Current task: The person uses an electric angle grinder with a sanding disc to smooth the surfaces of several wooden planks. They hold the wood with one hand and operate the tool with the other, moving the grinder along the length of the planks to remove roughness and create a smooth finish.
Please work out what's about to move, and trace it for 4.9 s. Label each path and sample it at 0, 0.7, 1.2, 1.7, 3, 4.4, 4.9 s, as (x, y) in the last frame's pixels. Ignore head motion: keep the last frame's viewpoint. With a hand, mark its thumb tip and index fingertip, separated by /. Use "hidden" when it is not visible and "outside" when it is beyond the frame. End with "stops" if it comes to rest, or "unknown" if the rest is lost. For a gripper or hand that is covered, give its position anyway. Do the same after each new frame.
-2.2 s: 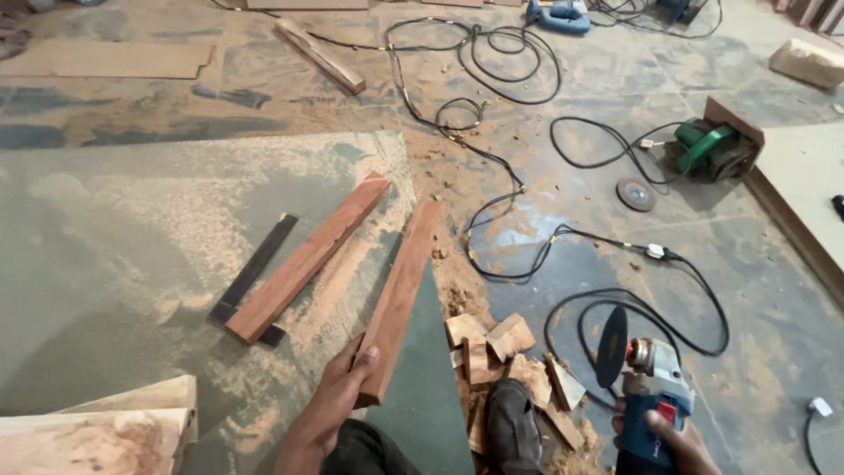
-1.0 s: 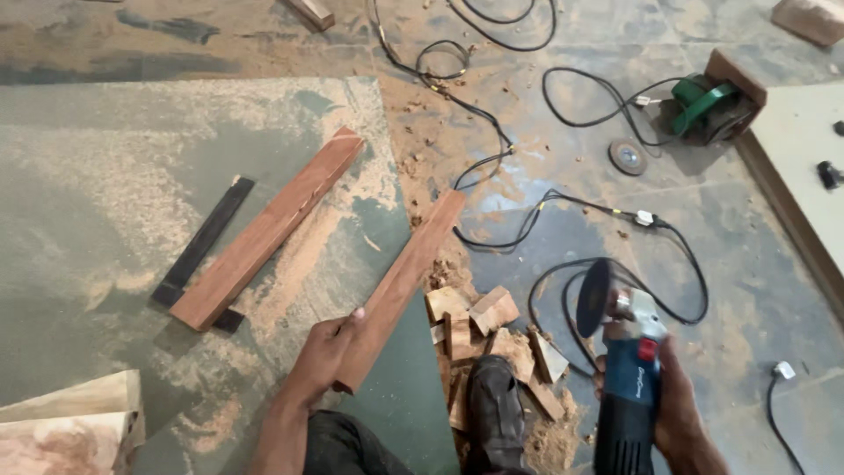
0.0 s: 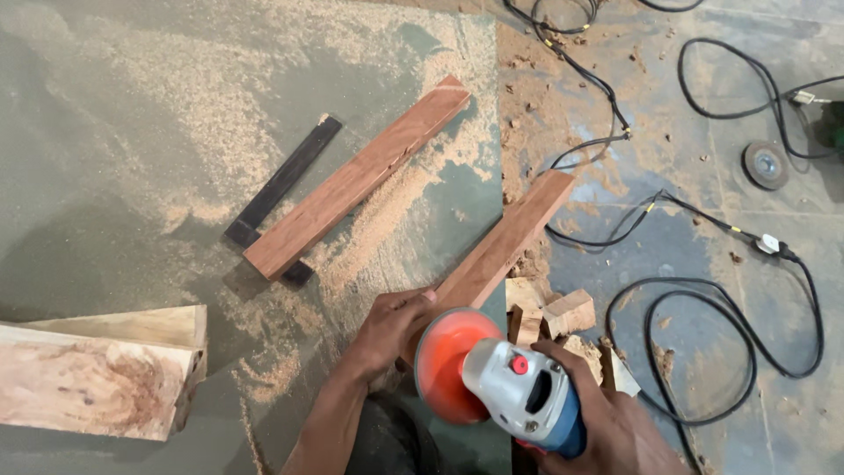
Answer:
blue angle grinder with orange sanding disc: (521, 393) (655, 250) (755, 320) (700, 338) (589, 341) (563, 368) (580, 313)
reddish wooden plank with pale end: (494, 260) (488, 304) (521, 280) (503, 286) (502, 290) (500, 260) (498, 268)
left hand: (429, 295)/(435, 290) (442, 313)/(442, 317) (478, 361)/(454, 313) (447, 300)/(456, 300) (446, 309)/(450, 336) (436, 279)/(424, 303) (438, 289)/(431, 315)
right hand: (535, 445)/(547, 346) (637, 275)/(668, 220) (725, 332)/(753, 298) (676, 381)/(716, 326) (585, 384)/(606, 299) (564, 413)/(587, 321) (584, 347)/(605, 274)

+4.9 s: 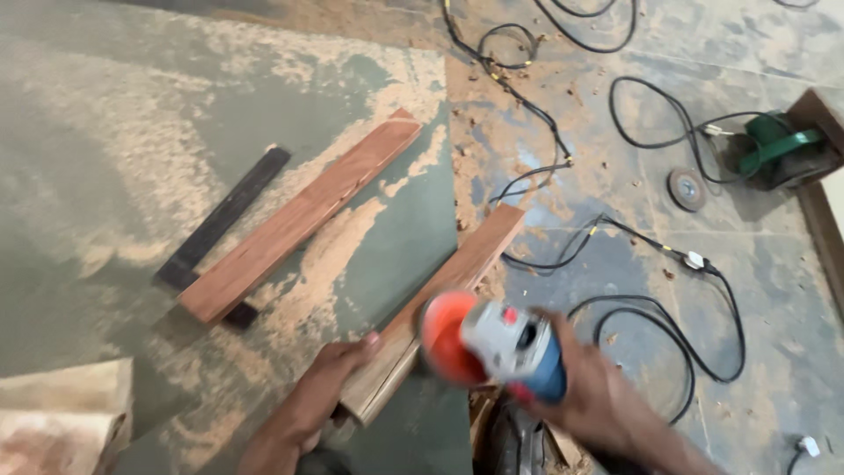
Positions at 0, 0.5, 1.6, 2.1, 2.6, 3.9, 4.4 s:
blue angle grinder with orange sanding disc: (512, 354) (636, 277) (561, 370) (477, 422) (555, 284) (774, 420) (755, 449)
reddish wooden plank with pale end: (433, 306) (443, 314) (432, 301) (438, 291) (433, 323) (422, 336) (427, 341)
left hand: (369, 336)/(366, 360) (375, 347)/(367, 368) (365, 339)/(372, 340) (363, 338)/(380, 368) (360, 359)/(361, 371) (530, 344)/(486, 322) (496, 375)/(468, 336)
right hand: (516, 390)/(534, 311) (613, 281)/(630, 252) (548, 425)/(570, 331) (495, 470)/(500, 365) (545, 323)/(568, 249) (753, 430)/(759, 402) (727, 464)/(751, 424)

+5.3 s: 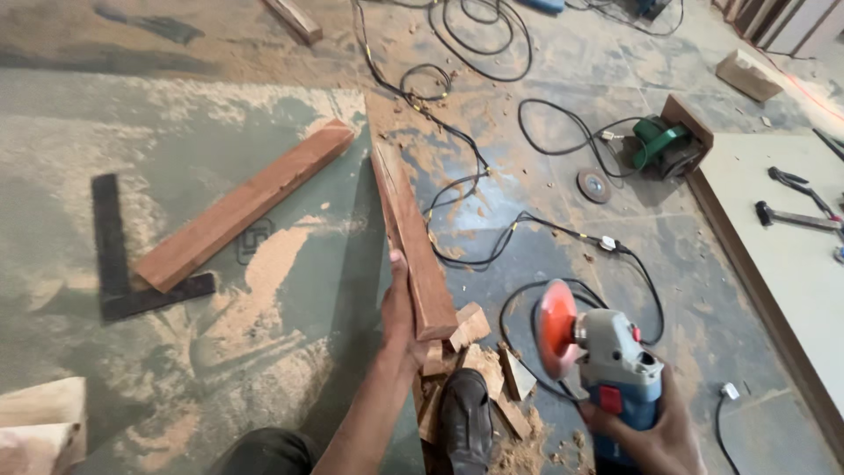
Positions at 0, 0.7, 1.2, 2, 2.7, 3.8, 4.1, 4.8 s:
blue angle grinder with orange sanding disc: (612, 369) (532, 369) (522, 366) (524, 371) (577, 379) (578, 374) (551, 378) (542, 378)
reddish wooden plank with pale end: (411, 240) (376, 234) (374, 232) (376, 230) (386, 233) (373, 241) (367, 242) (364, 243)
left hand: (390, 254)/(427, 266) (361, 265)/(399, 258) (370, 266)/(409, 262) (376, 267)/(413, 267) (378, 269)/(413, 264) (389, 271)/(409, 276) (361, 277)/(404, 275) (361, 281)/(404, 279)
right hand: (587, 404)/(629, 357) (507, 407)/(558, 340) (497, 402)/(553, 335) (502, 409)/(554, 346) (551, 420)/(569, 411) (549, 415)/(575, 395) (525, 426)/(547, 395) (514, 424)/(537, 394)

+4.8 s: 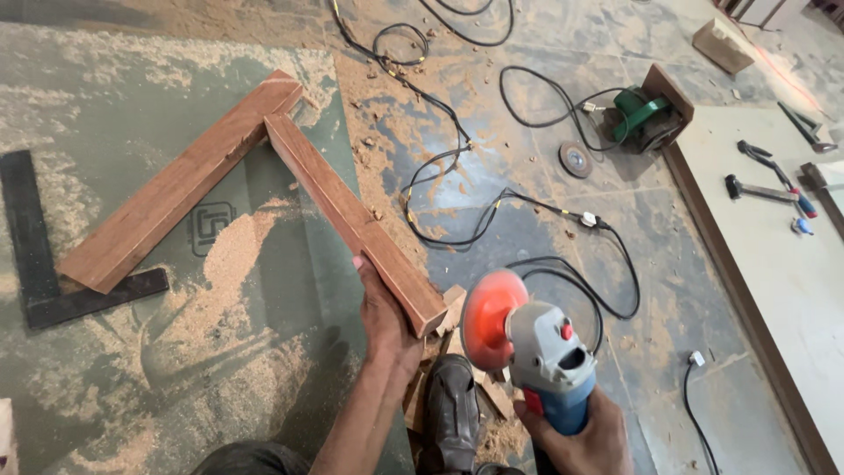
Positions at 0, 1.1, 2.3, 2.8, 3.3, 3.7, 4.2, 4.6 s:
blue angle grinder with orange sanding disc: (547, 362) (515, 371) (514, 380) (530, 366) (546, 353) (518, 375) (542, 357) (541, 348)
right hand: (519, 410)/(541, 377) (497, 416)/(523, 371) (498, 426)/(527, 369) (510, 413)/(531, 377) (522, 399)/(545, 374) (499, 421)/(526, 369) (522, 408)/(540, 377) (517, 396)/(541, 373)

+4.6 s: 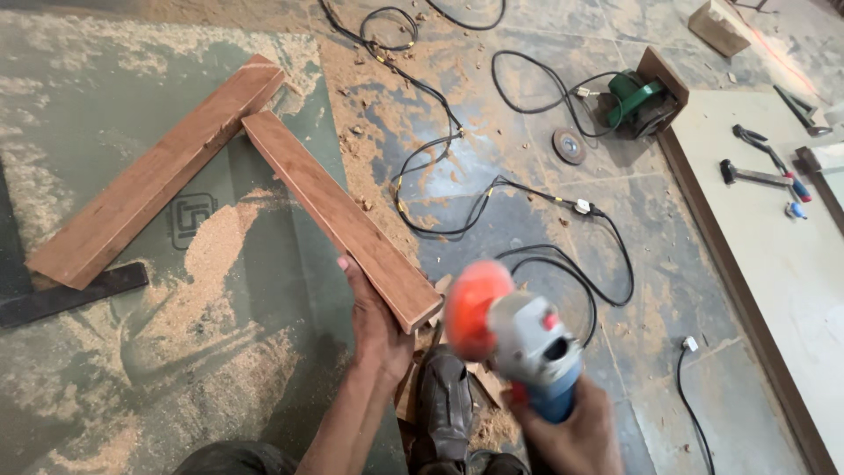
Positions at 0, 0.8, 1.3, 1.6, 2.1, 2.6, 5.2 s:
blue angle grinder with orange sanding disc: (530, 346) (522, 365) (519, 353) (498, 379) (520, 369) (527, 361) (575, 339)
reddish wooden plank with pale end: (340, 219) (331, 218) (330, 219) (329, 215) (334, 222) (337, 226) outside
reddish wooden plank: (158, 170) (158, 170) (158, 170) (158, 170) (158, 170) (158, 170) (168, 147)
left hand: (338, 266)/(394, 257) (331, 261)/(374, 258) (335, 263)/(380, 259) (335, 262)/(378, 264) (334, 265)/(377, 256) (338, 266)/(380, 261) (159, 244)/(89, 197)
right hand: (506, 394)/(531, 371) (499, 419)/(520, 380) (499, 406)/(519, 377) (480, 427)/(509, 376) (499, 420)/(519, 382) (504, 413)/(526, 376) (562, 361)/(584, 347)

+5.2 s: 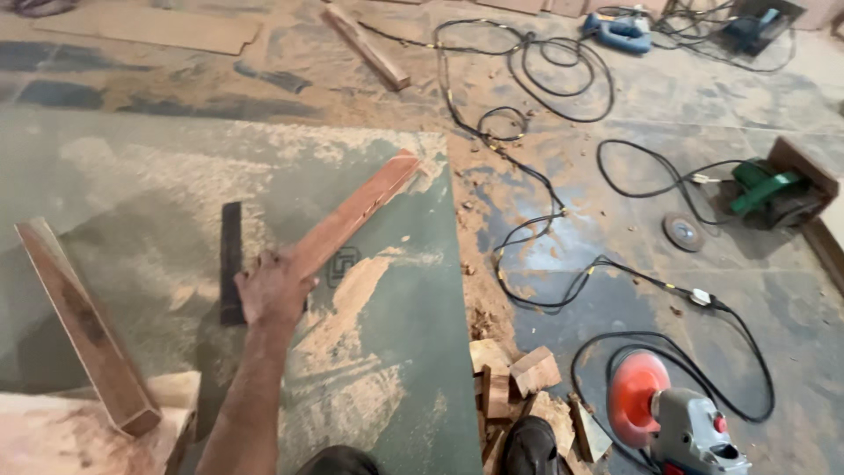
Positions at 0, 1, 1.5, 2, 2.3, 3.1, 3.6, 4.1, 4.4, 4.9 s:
blue angle grinder with orange sanding disc: (686, 429) (690, 434) (680, 426) (663, 419) (656, 421) (659, 426) (605, 426) (591, 431) (566, 437) (615, 422)
reddish wooden plank: (340, 224) (418, 322) (375, 297) (377, 288) (398, 292) (436, 282) (439, 276) stops
left hand: (322, 290)/(288, 255) (346, 378)/(335, 350) (351, 335)/(378, 353) (343, 315)/(388, 331) (434, 354)/(392, 344) (442, 300)/(466, 319) (432, 304)/(472, 311) (427, 303)/(465, 304) (429, 303)/(465, 313) (428, 303)/(474, 311)
right hand: (668, 451)/(699, 441) outside/(693, 460) (648, 467)/(679, 454) (635, 444)/(667, 436) (628, 445)/(659, 435) (629, 469)/(655, 446) (579, 472)/(611, 432) outside/(602, 428) outside/(583, 432) (582, 465)/(613, 434)

